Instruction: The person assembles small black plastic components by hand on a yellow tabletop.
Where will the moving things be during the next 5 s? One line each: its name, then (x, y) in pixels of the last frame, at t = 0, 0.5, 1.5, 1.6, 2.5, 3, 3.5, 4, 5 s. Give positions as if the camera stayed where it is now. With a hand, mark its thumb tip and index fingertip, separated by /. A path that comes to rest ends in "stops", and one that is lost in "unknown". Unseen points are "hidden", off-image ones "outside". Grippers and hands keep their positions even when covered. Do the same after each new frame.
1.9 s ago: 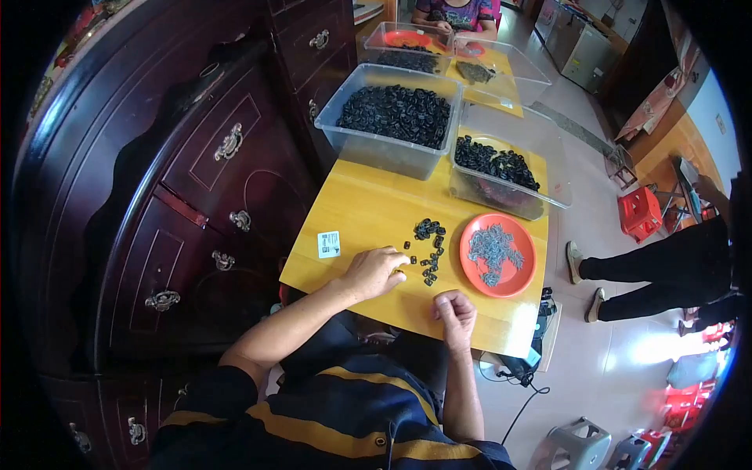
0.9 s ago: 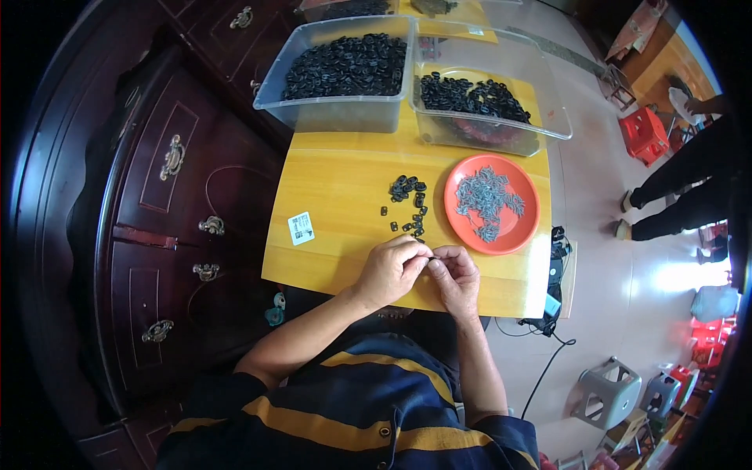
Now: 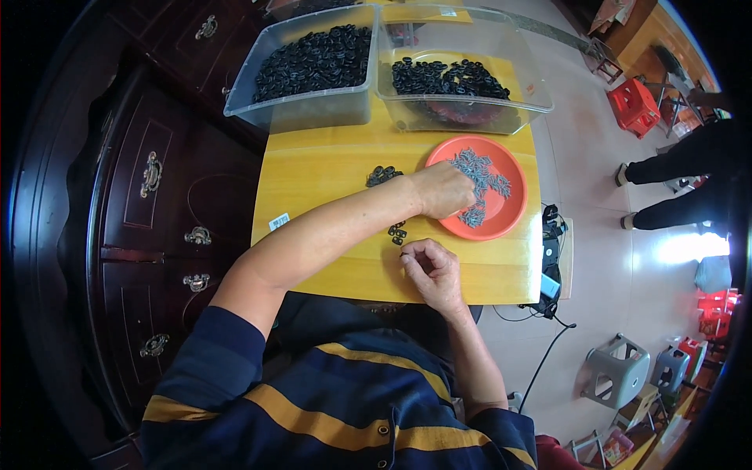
small black plastic buckle piece: (403, 253) (405, 254) (409, 246) (409, 247) (408, 248) (415, 244) (413, 245) (419, 233) (405, 240)
left hand: (457, 206)/(454, 203) (426, 210)/(426, 207) (396, 247)/(396, 231) (397, 247)/(397, 231) (396, 249)/(399, 230) (396, 190)/(402, 177) (383, 215)/(378, 212) (411, 283)/(410, 282) (377, 239)/(376, 229)
right hand: (407, 256)/(408, 255) (408, 258)/(409, 254) (414, 250)/(411, 243) (413, 250)/(410, 243) (412, 251)/(411, 242) (416, 247)/(416, 239) (415, 247)/(416, 240) (421, 237)/(424, 228) (407, 244)/(407, 236)

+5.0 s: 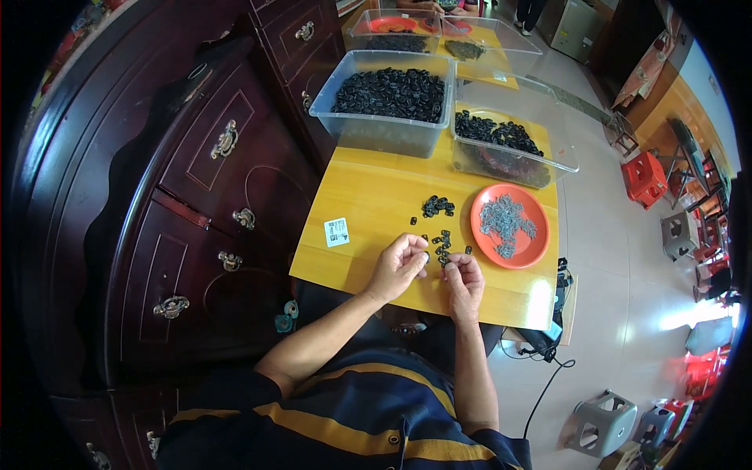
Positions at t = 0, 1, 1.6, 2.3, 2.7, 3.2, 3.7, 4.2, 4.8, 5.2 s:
small black plastic buckle piece: (448, 261) (450, 261) (443, 262) (440, 260) (440, 259) (442, 260) (443, 258) (444, 256) (422, 244) hidden
left hand: (425, 255)/(425, 247) (430, 263)/(432, 249) (432, 267)/(438, 255) (433, 265)/(442, 253) (435, 264)/(445, 256) (445, 266)/(449, 244) (443, 265)/(444, 252) (444, 260)/(444, 252) (420, 246)/(422, 242) (406, 212)/(412, 209)

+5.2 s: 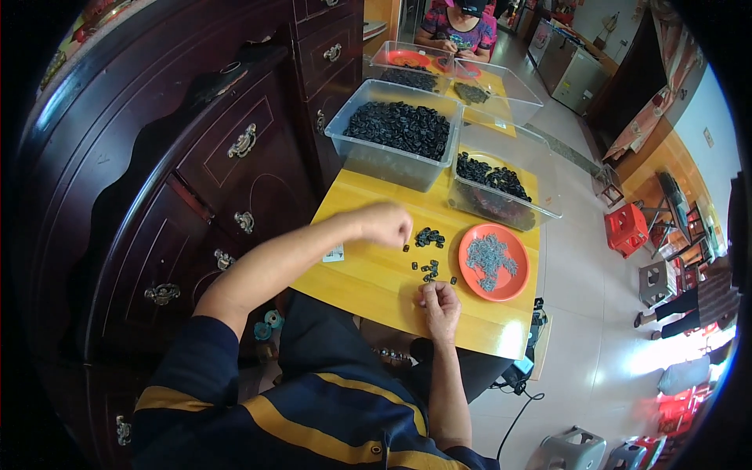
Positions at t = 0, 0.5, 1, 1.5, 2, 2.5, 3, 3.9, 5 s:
left hand: (401, 238)/(406, 237) (498, 372)/(515, 362) outside outside (422, 312)/(426, 307) (400, 264)/(405, 250) (417, 252)/(426, 240) (428, 239)/(432, 235) (433, 271)/(444, 268)
right hand: (427, 286)/(424, 290) (430, 290)/(427, 293) (426, 289)/(424, 292) (425, 288)/(423, 290) (425, 286)/(423, 288) (436, 292)/(436, 294) (440, 290)/(438, 293) (439, 290)/(436, 292) (448, 289)/(445, 288)

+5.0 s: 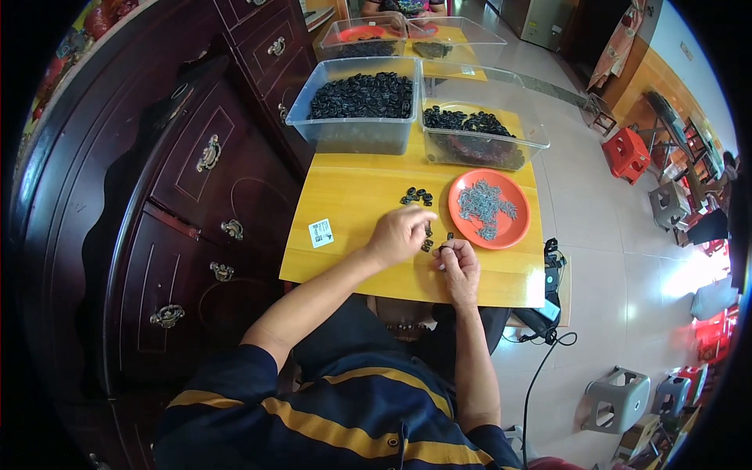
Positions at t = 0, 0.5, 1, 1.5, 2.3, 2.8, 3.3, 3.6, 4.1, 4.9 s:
left hand: (426, 231)/(437, 226) (469, 216)/(467, 214) (468, 219)/(467, 216) (469, 219)/(466, 213) (386, 251)/(386, 249) (386, 250)/(386, 247) (394, 247)/(397, 244) (389, 242)/(392, 239) (392, 241)/(393, 238) (386, 237)/(385, 237)

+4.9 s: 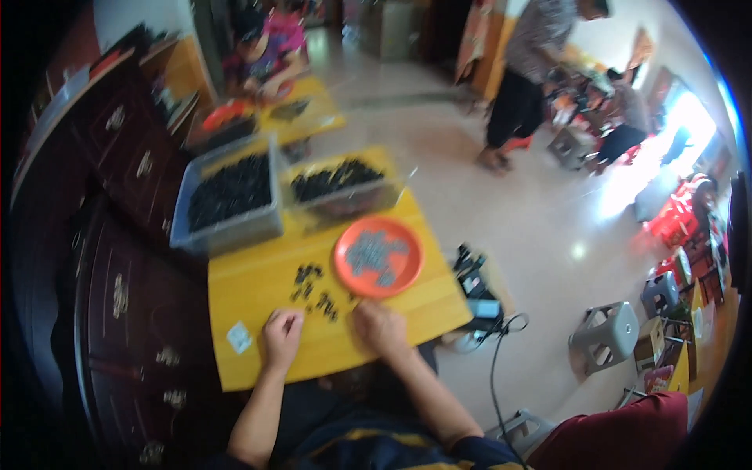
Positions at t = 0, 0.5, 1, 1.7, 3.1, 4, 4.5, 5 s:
left hand: (300, 315)/(300, 316) (303, 317)/(304, 309) (299, 318)/(299, 308) (300, 316)/(299, 307) (318, 319)/(317, 306) (331, 320)/(330, 308) (334, 320)/(334, 309) (338, 318)/(336, 307)
right hand: (361, 314)/(366, 312) (352, 309)/(353, 304) (354, 300)/(357, 297) (351, 302)/(356, 301) (345, 318)/(341, 312) (345, 320)/(343, 314) (346, 321)/(345, 316) (351, 317)/(350, 313)

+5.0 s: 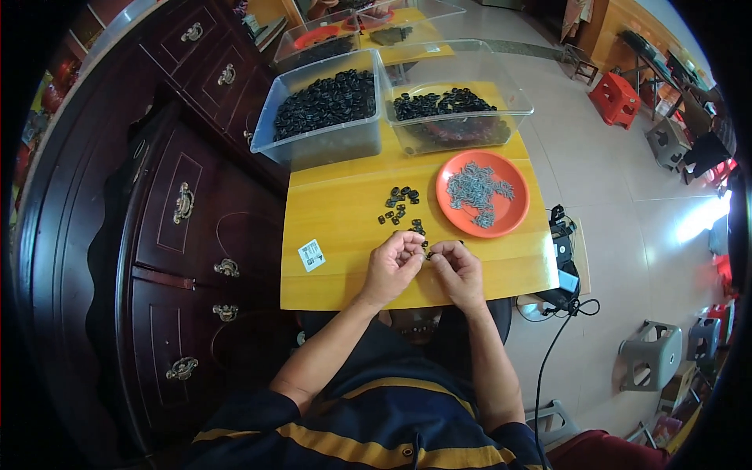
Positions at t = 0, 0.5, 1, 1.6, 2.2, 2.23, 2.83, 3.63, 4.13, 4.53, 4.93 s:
small black plastic buckle piece: (461, 242) (461, 242) (461, 242) (461, 242) (461, 242) (461, 242) (461, 242) (461, 242) (461, 242) (461, 246) (455, 258)
small black plastic buckle piece: (431, 254) (429, 255) (429, 254) (429, 255) (429, 256) (430, 257) (428, 255) (439, 251) (477, 243) (475, 243) (469, 244)
left hand: (421, 255)/(421, 242) (421, 254)/(421, 241) (421, 254)/(421, 241) (421, 254)/(421, 241) (421, 253)/(422, 242) (421, 253)/(422, 242) (421, 254)/(422, 244) (419, 258)/(422, 247) (435, 251)/(438, 237) (459, 249)/(454, 247) (455, 262)/(451, 257)
right hand: (435, 256)/(434, 252) (434, 257)/(435, 251) (433, 258)/(435, 251) (434, 258)/(435, 252) (434, 258)/(436, 253) (434, 257)/(436, 253) (433, 259)/(434, 257) (443, 252)/(445, 249) (478, 246)/(485, 242) (479, 246)/(484, 241) (473, 246)/(479, 240)

